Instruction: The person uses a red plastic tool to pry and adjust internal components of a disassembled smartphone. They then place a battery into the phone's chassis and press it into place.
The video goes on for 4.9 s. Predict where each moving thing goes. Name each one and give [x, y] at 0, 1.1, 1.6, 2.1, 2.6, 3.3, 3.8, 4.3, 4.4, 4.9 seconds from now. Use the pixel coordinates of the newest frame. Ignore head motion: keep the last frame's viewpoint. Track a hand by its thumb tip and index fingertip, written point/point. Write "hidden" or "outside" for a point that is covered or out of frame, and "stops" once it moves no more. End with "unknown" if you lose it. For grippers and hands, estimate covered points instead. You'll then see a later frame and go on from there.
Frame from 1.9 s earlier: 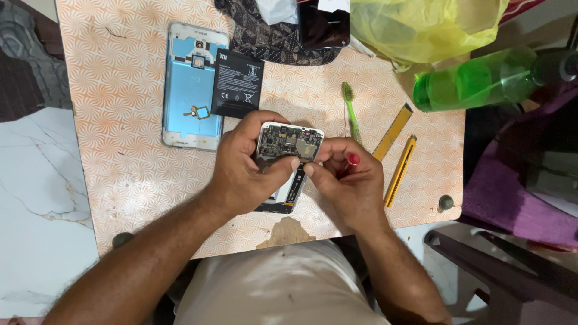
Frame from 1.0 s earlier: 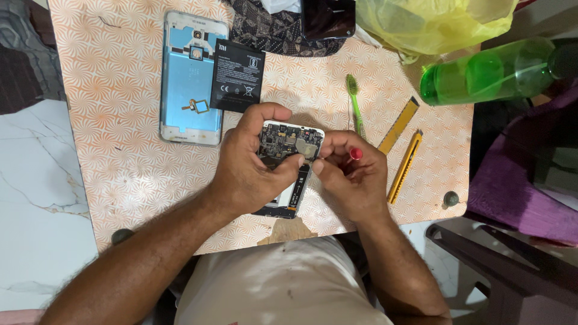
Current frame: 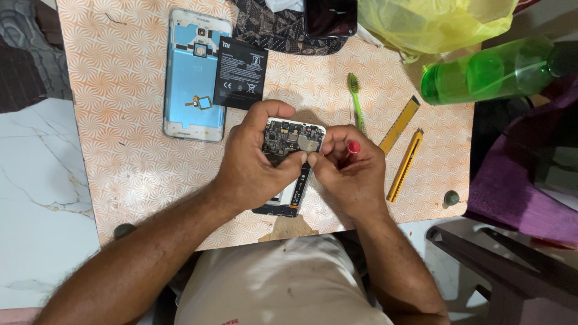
right hand: [313, 157]/[321, 144] [309, 168]/[312, 141] [313, 163]/[312, 145] [313, 158]/[312, 146] [312, 164]/[313, 142] [311, 161]/[311, 147] [314, 165]/[313, 145] [311, 164]/[310, 149] stops

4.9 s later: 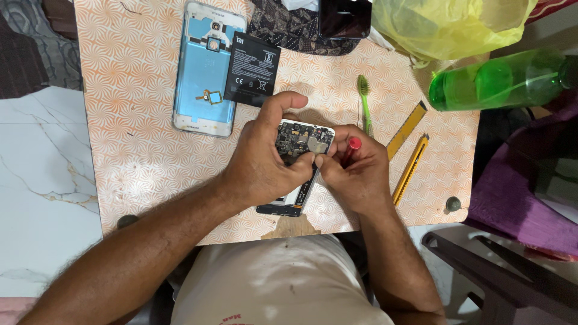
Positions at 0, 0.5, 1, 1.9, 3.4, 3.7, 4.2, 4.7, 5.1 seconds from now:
left hand: [308, 155]/[300, 99] [311, 159]/[301, 103] [306, 166]/[307, 103] [309, 166]/[309, 99] [306, 165]/[308, 107] [307, 165]/[309, 107] [308, 163]/[307, 106] stops
right hand: [318, 159]/[320, 141] [320, 166]/[322, 145] [321, 172]/[325, 144] [317, 171]/[323, 144] [318, 169]/[324, 151] [320, 169]/[323, 148] [317, 166]/[321, 146] stops

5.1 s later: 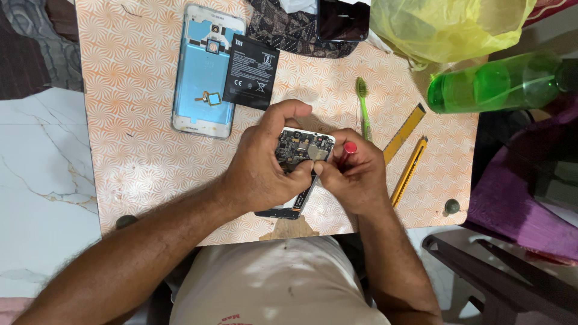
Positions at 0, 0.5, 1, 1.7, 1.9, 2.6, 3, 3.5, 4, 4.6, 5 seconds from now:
opened smartphone with exposed circuit board: [295, 172] [299, 173] [299, 174] [295, 169] [295, 169] [296, 169] [298, 180] [298, 177] [295, 174] [314, 160] [318, 156]
red plastic screwdriver tool: [349, 149] [350, 148] [350, 147] [344, 175] [338, 179] [353, 171] [365, 188] [361, 183] [353, 184] [371, 155] [370, 148]
left hand: [307, 164]/[305, 107] [294, 161]/[307, 109] [294, 161]/[307, 110] [295, 155]/[303, 104] [295, 153]/[302, 103] [299, 155]/[303, 103] [303, 179]/[302, 132] [312, 178]/[304, 125] [310, 174]/[296, 117] [306, 153]/[316, 123] [307, 153]/[318, 122]
right hand: [317, 167]/[321, 146] [325, 171]/[323, 148] [324, 171]/[322, 146] [318, 176]/[326, 155] [316, 173]/[319, 159] [318, 169]/[333, 151] [321, 188]/[326, 172] [321, 180]/[326, 170] [316, 173]/[323, 169] [328, 161]/[339, 134] [327, 154]/[339, 127]

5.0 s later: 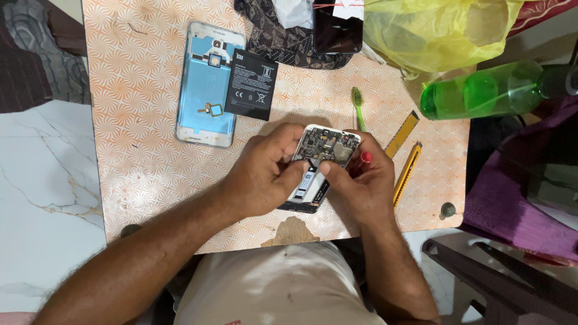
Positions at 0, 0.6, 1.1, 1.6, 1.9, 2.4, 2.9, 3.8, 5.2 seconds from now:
red plastic screwdriver tool: [365, 159] [360, 157] [358, 156] [357, 154] [356, 153] [356, 153] [354, 154] [353, 155] [345, 151]
left hand: [305, 164]/[315, 135] [302, 164]/[313, 138] [303, 158]/[307, 146] [302, 158]/[305, 146] [303, 158]/[306, 144] [300, 157]/[303, 147] [300, 156]/[304, 144] [303, 154]/[300, 145] [309, 159]/[305, 140]
right hand: [324, 165]/[335, 139] [316, 160]/[331, 139] [315, 160]/[328, 144] [315, 159]/[330, 140] [314, 158]/[330, 140] [312, 159]/[327, 140] [312, 156]/[327, 145] [314, 161]/[325, 148] [310, 161]/[320, 149]

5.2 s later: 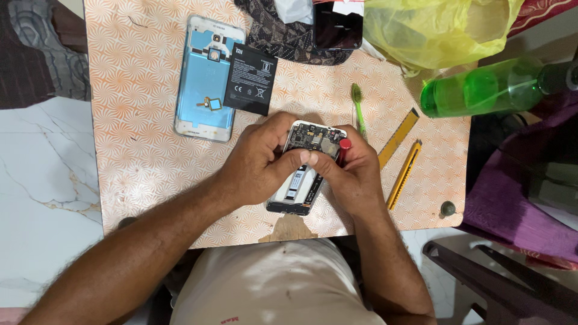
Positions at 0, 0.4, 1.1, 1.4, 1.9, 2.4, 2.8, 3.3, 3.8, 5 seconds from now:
right hand: [309, 157]/[318, 144] [310, 156]/[318, 145] [311, 156]/[319, 144] [320, 153]/[320, 150] [326, 149]/[323, 153] [332, 148]/[325, 151] [327, 150]/[323, 152] [332, 145]/[322, 149] [330, 145]/[316, 151] [325, 146]/[310, 150]

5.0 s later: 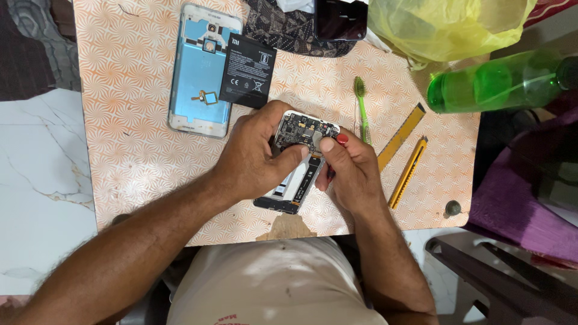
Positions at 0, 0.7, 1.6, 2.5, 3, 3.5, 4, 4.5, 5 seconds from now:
opened smartphone with exposed circuit board: [296, 161] [296, 161] [294, 162] [293, 160] [293, 160] [297, 155] [307, 155] [301, 142] [304, 150]
red plastic screwdriver tool: [341, 140] [341, 141] [339, 141] [337, 141] [336, 140] [341, 141] [356, 143] [423, 128] [385, 94]
left hand: [302, 149]/[298, 132] [302, 149]/[297, 131] [301, 149]/[296, 131] [302, 147]/[297, 126] [302, 147]/[296, 126] [305, 143]/[299, 120] [295, 150]/[309, 118] [290, 131]/[297, 103] [288, 142]/[309, 113]
right hand: [328, 141]/[312, 145] [326, 142]/[311, 148] [323, 142]/[310, 144] [322, 143]/[309, 147] [323, 142]/[310, 148] [324, 143]/[311, 137] [341, 143]/[330, 139] [401, 130]/[401, 123] [367, 102]/[386, 83]

